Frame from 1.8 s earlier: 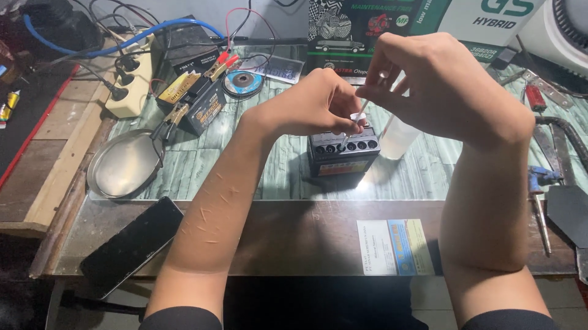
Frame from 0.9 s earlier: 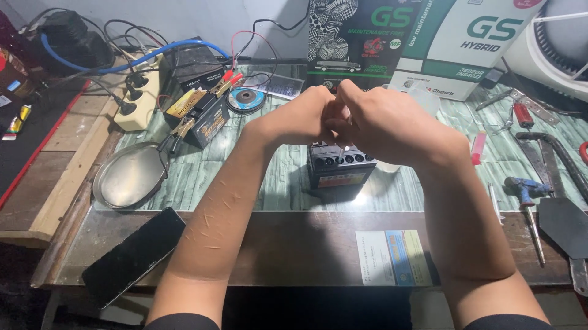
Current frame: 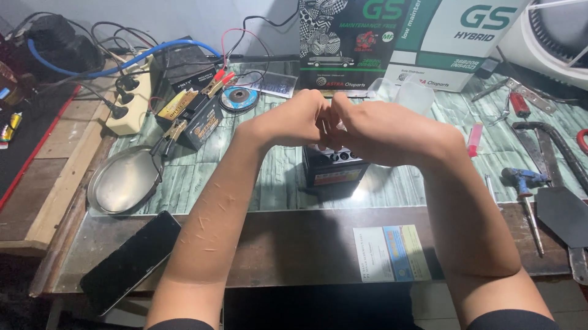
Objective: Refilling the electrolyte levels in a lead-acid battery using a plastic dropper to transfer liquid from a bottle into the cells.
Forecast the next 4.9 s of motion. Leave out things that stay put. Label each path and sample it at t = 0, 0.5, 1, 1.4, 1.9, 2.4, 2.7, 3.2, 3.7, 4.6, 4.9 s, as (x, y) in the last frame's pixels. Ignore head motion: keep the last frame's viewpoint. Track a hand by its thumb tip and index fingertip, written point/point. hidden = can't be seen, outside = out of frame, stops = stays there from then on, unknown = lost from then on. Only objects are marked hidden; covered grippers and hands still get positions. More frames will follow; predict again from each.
thin clear plastic syringe: (329, 130) (445, 63) (422, 98) (419, 99) (408, 109) (406, 113) (410, 106) (417, 93) (423, 70) (403, 129) (399, 125)
left hand: (337, 148)/(341, 139) (463, 69)/(456, 32) (429, 90)/(423, 72) (427, 104)/(421, 85) (421, 99)/(417, 90) (418, 98)/(416, 92) (423, 100)/(418, 97) (421, 100)/(412, 98) (425, 71)/(436, 62) (319, 43)/(325, 36) (359, 63)/(353, 68)
right hand: (341, 135)/(346, 120) (459, 40)/(465, 42) (442, 71)/(440, 92) (438, 79)/(448, 99) (408, 86)/(445, 106) (411, 80)/(450, 97) (423, 70)/(456, 87) (421, 42)/(455, 58) (438, 27)/(455, 49) (368, 141)/(362, 144) (368, 140)/(362, 143)

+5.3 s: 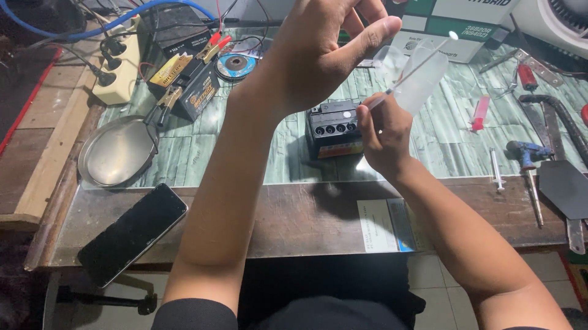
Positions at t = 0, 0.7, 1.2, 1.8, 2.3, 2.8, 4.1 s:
thin clear plastic syringe: (393, 89) (362, 92) (358, 96) (353, 102) (348, 105) (355, 103) (472, 73)
left hand: (394, 25)/(385, 29) (392, 34)/(404, 56) (379, 41)/(377, 83) (373, 61)/(377, 77) (364, 86)/(375, 75) (370, 86)/(371, 88) (447, 93)/(456, 66)
right hand: (363, 107)/(364, 112) (344, 115)/(345, 121) (342, 116)/(339, 118) (340, 117)/(340, 124) (339, 119)/(342, 129) (342, 117)/(347, 128) (454, 76)/(470, 88)

